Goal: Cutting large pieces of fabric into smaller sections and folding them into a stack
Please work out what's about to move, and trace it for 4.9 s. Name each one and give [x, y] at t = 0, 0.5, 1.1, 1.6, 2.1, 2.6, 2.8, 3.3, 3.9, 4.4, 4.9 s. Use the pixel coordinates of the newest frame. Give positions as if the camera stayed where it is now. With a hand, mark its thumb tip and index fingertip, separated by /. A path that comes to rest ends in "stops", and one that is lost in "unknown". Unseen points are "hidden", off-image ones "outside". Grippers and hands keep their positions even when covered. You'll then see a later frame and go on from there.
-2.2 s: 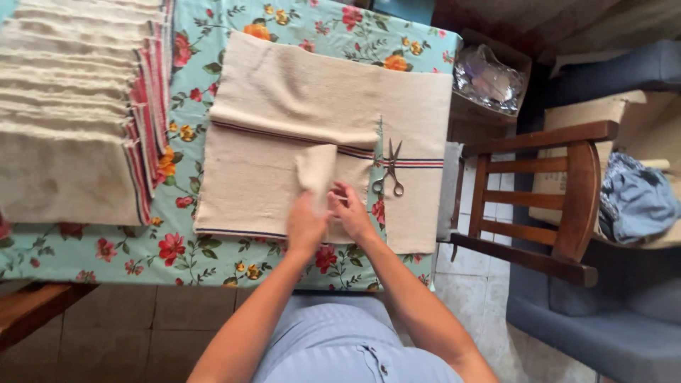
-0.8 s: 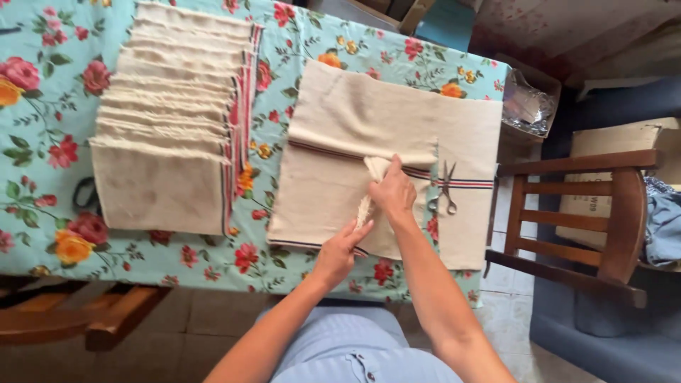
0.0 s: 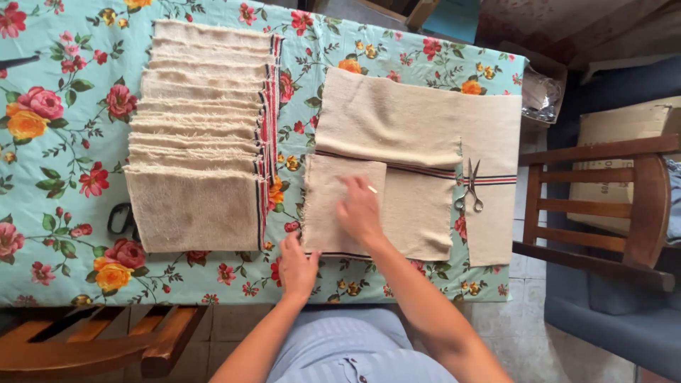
small folded cream striped cloth: [344, 205] [342, 207] [374, 226] [419, 215] [535, 263] [521, 218] [543, 236] [467, 206] [422, 205] [402, 225] [316, 232]
left hand: [318, 253]/[298, 233] [315, 245]/[298, 235] [326, 225]/[329, 231] [388, 234]/[383, 198] [513, 203]/[518, 189] [437, 228]/[435, 215] [477, 229]/[469, 192] [417, 162]/[407, 178] [377, 185]/[370, 183] [388, 228]/[379, 219] [272, 245]/[271, 229]
right hand: [340, 202]/[339, 177] [382, 258]/[369, 232] [397, 246]/[411, 247] [465, 212]/[464, 216] [624, 310]/[554, 197] [605, 207]/[603, 217] outside/[642, 244] [558, 195]/[529, 206] [482, 213]/[473, 200] [432, 229]/[426, 208] [373, 232]/[367, 214]

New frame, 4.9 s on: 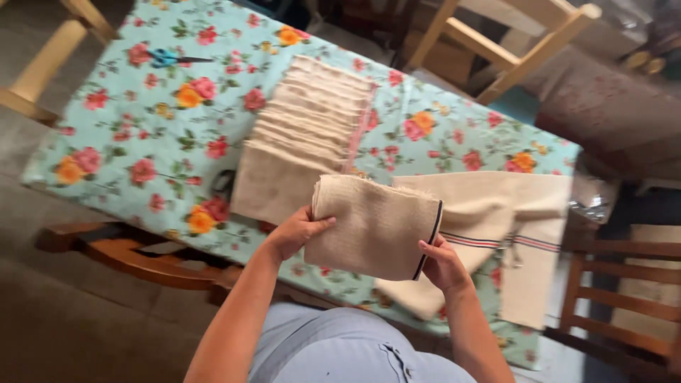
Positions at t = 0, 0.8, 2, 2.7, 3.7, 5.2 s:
small folded cream striped cloth: [372, 228] [284, 209] [280, 205] [284, 211] stops
square cream striped fabric section: [458, 232] [458, 232] [458, 232] [458, 232] [458, 232] [443, 210]
left hand: [339, 222]/[340, 212] [253, 177]/[249, 169] [284, 235]/[300, 213] [272, 208]/[280, 178] [382, 232]/[378, 230] [446, 253]/[437, 224]
right hand: [418, 244]/[416, 228] [320, 202]/[325, 198] [300, 175]/[306, 176] [279, 205]/[305, 180] [401, 283]/[439, 280] [475, 270]/[479, 258]

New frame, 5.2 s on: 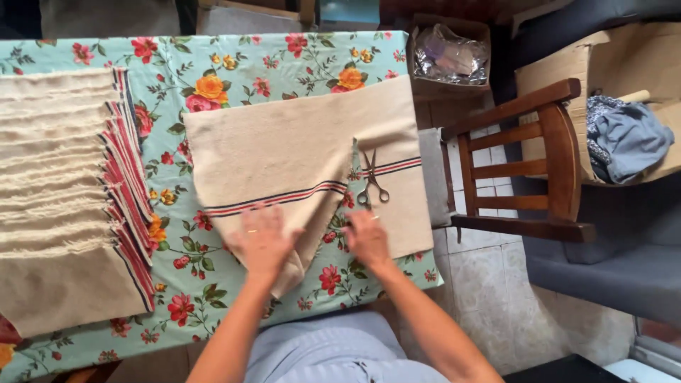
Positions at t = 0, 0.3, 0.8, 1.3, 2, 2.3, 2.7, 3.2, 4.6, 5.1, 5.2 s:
silver metal scissors: [371, 179] [371, 179] [371, 179] [372, 177] [372, 187] [369, 188] [368, 193] [372, 178] [356, 157] stops
square cream striped fabric section: [271, 191] [271, 200] [284, 209] [282, 208] [274, 201] [277, 193] stops
left hand: [300, 234]/[276, 208] [270, 246]/[263, 222] [269, 246]/[261, 233] [351, 181]/[343, 154] [343, 148]/[328, 123] [343, 153]/[332, 125] [332, 151]/[337, 134] [344, 155]/[340, 148] [350, 143]/[348, 144] stops
right hand: [343, 230]/[342, 216] [306, 244]/[312, 238] [381, 235]/[380, 222] [375, 199]/[383, 188] [388, 209]/[391, 197] [382, 208]/[385, 198] [382, 213]/[381, 204] [370, 194]/[369, 193] [354, 163]/[355, 175] [355, 159]/[357, 174] [357, 157]/[359, 174]

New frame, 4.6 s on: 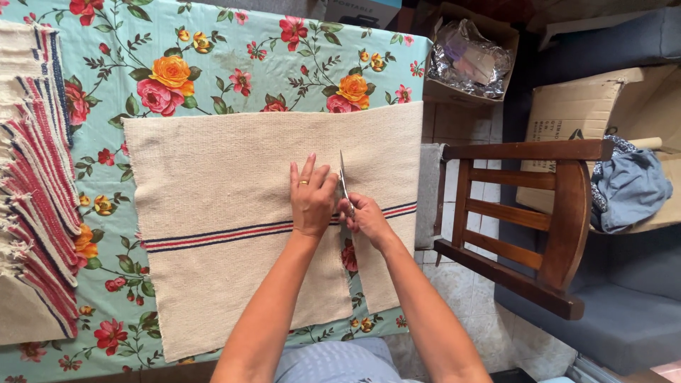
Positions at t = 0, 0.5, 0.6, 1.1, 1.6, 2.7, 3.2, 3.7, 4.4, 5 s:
silver metal scissors: [344, 188] [344, 188] [346, 190] [345, 183] [345, 184] [345, 178] [345, 178] [345, 174] [346, 172] [346, 167]
left hand: [338, 177]/[336, 177] [336, 177]/[336, 175] [334, 177]/[336, 176] [351, 187]/[336, 176] [345, 181]/[337, 175] [353, 188]/[338, 178] stops
right hand: [340, 198]/[338, 208] [342, 196]/[341, 209] [344, 195]/[343, 212] [341, 190]/[342, 206] [341, 193]/[342, 207] [340, 188]/[341, 201] [340, 190]/[341, 199] [338, 185]/[341, 199] [338, 181]/[343, 196] [340, 176]/[343, 193]

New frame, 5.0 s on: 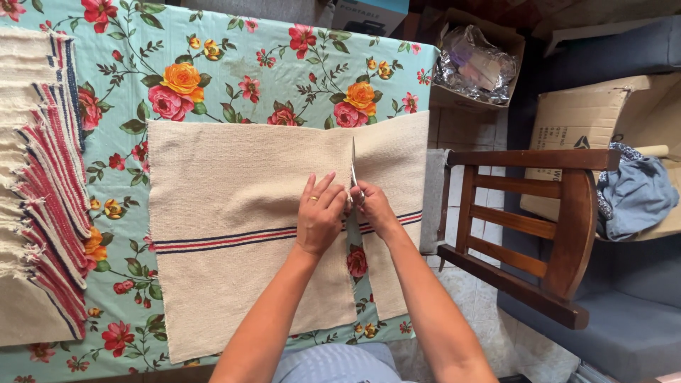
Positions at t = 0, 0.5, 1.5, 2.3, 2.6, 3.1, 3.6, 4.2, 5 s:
silver metal scissors: [353, 176] [354, 171] [353, 168] [352, 162] [351, 162] [352, 159] [366, 164] [420, 186] [403, 221]
long cream striped fabric length: [396, 215] [396, 215] [396, 215] [396, 215] [396, 215] [396, 215] [396, 215] [416, 168] [409, 167]
left hand: [355, 198]/[347, 193] [346, 199]/[348, 197] [341, 199]/[347, 197] [337, 205]/[347, 204] [335, 205]/[346, 203] [340, 210]/[346, 209] [338, 212]/[344, 203] [379, 222]/[382, 213] [391, 160]/[386, 159]
right hand: [347, 184]/[350, 201] [344, 180]/[350, 195] [339, 180]/[344, 190] [347, 169]/[349, 181] [341, 173]/[346, 184] [345, 166]/[352, 180] [361, 172]/[350, 175] [411, 189]/[401, 183] [383, 214]/[400, 210]

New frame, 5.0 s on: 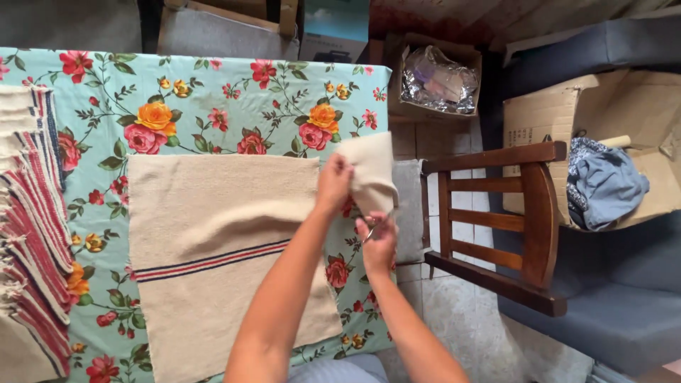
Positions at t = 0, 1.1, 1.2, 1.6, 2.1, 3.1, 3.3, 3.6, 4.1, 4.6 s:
silver metal scissors: [375, 226] [245, 377] outside outside [274, 278] [328, 256] [341, 250] [318, 230] [334, 223] [334, 223]
square cream striped fabric section: [227, 261] [227, 261] [227, 261] [227, 261] [227, 261] [227, 261] [227, 261] [227, 261] [266, 230] [261, 222]
long cream striped fabric length: [370, 173] [185, 294] [68, 334] [6, 355] [272, 207] [308, 206] [314, 204] [321, 204] stops
left hand: [355, 169]/[352, 169] [3, 217]/[30, 187] outside outside [219, 183]/[199, 163] [295, 194]/[298, 171] [296, 231]/[290, 202] [277, 251]/[269, 226] [173, 280]/[165, 282] [175, 300]/[148, 298]
right hand: [356, 221]/[371, 216] outside/[218, 381] outside outside [260, 297]/[273, 275] [299, 266]/[323, 247] [321, 267]/[349, 245] [322, 238]/[331, 228] [342, 235]/[351, 231] [354, 232]/[348, 222]

